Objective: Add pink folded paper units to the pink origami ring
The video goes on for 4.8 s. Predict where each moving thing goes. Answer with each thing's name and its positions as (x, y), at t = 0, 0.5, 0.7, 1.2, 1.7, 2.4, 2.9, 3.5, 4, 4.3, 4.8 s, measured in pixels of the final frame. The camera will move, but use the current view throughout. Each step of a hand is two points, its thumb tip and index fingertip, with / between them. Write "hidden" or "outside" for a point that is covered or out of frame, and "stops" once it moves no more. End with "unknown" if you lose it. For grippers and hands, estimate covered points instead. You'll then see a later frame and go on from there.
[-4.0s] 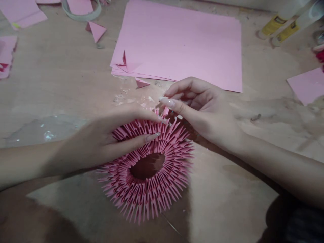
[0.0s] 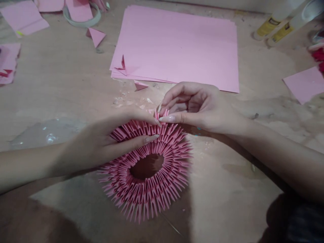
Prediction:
pink origami ring: (146, 167) (146, 167) (146, 167) (146, 164) (147, 163) (145, 166) (143, 166) (139, 171) (143, 167) stops
pink folded paper unit: (140, 86) (140, 86) (140, 86) (157, 92) (172, 98) hidden hidden hidden hidden hidden hidden
left hand: (156, 137)/(163, 126) (156, 139)/(164, 130) (157, 137)/(164, 131) (153, 133)/(159, 124) (153, 133)/(160, 123) (152, 134)/(157, 121) (160, 141)/(155, 115) (146, 136)/(155, 135) (155, 133)/(156, 132) (154, 132)/(156, 125) (153, 133)/(157, 127)
right hand: (156, 129)/(164, 107) (157, 127)/(163, 112) (155, 123)/(162, 109) (138, 89)/(134, 91) (159, 103)/(176, 104) (160, 125)/(167, 128) (156, 135)/(166, 133) (157, 98)/(166, 96) (159, 97)/(166, 99) (162, 94)/(168, 99) (168, 91)/(161, 103)

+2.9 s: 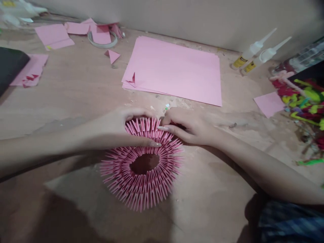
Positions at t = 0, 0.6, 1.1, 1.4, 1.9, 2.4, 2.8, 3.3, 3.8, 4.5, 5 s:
left hand: (160, 141)/(155, 121) (149, 136)/(156, 136) (157, 133)/(156, 134) (156, 133)/(157, 128) (155, 133)/(157, 129) (154, 133)/(157, 130) (155, 134)/(157, 132) (154, 133)/(157, 132) (154, 133)/(161, 131) (153, 134)/(160, 134) (151, 132)/(160, 131)
right hand: (158, 134)/(165, 135) (159, 106)/(166, 105) (161, 105)/(166, 108) (163, 103)/(167, 108) (169, 101)/(161, 111) (173, 96)/(162, 96) (167, 102)/(157, 106) (154, 114)/(160, 111) (154, 107)/(162, 108) (153, 110)/(160, 114) (151, 116)/(159, 115)

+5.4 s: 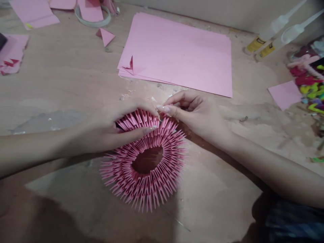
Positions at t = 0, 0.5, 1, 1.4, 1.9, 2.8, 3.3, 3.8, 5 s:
left hand: (154, 126)/(159, 119) (154, 129)/(163, 122) (155, 125)/(159, 111) (157, 129)/(163, 115) (156, 131)/(161, 120) stops
right hand: (148, 111)/(162, 110) (148, 111)/(160, 111) (148, 109)/(164, 109) (146, 109)/(164, 110) (146, 109)/(164, 112) (148, 107)/(162, 111) (153, 110)/(170, 111) (153, 110)/(173, 113) (152, 106)/(167, 114)

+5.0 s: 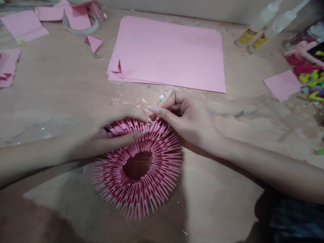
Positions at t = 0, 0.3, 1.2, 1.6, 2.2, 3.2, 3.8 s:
left hand: (146, 131)/(151, 122) (145, 132)/(151, 123) (147, 131)/(153, 124) (145, 132)/(149, 126) (147, 134)/(154, 126) (144, 133)/(157, 125) (142, 131)/(154, 126)
right hand: (139, 108)/(158, 115) (138, 109)/(158, 114) (143, 113)/(154, 111) (142, 117)/(154, 115) (145, 125)/(163, 125) (151, 116)/(166, 121) (149, 118)/(165, 122)

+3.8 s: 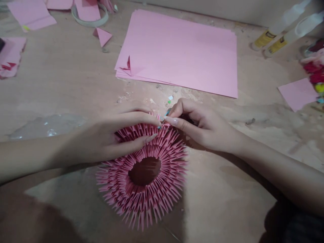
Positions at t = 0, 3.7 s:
pink origami ring: (144, 171) (143, 178)
pink folded paper unit: (166, 124) (173, 100)
left hand: (150, 134)/(162, 129) (172, 102)/(156, 115)
right hand: (158, 120)/(174, 125) (166, 83)/(168, 97)

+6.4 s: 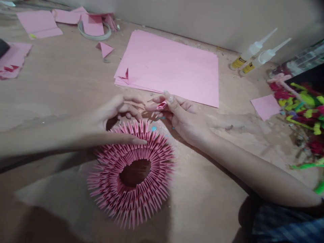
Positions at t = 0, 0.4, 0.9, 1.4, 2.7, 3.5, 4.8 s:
pink folded paper unit: (161, 106) (157, 115) (156, 121) (156, 126) (152, 128) (152, 131) (152, 135)
left hand: (144, 127)/(144, 108) (139, 150)/(151, 131) (137, 148)/(155, 138) (136, 146)/(155, 140) (138, 145)/(151, 136) (158, 147)/(152, 135) unknown
right hand: (153, 92)/(153, 104) (150, 101)/(160, 110) (147, 114)/(155, 122) (142, 120)/(155, 119) (138, 124)/(154, 125) (138, 131)/(155, 128) (141, 132)/(154, 131)

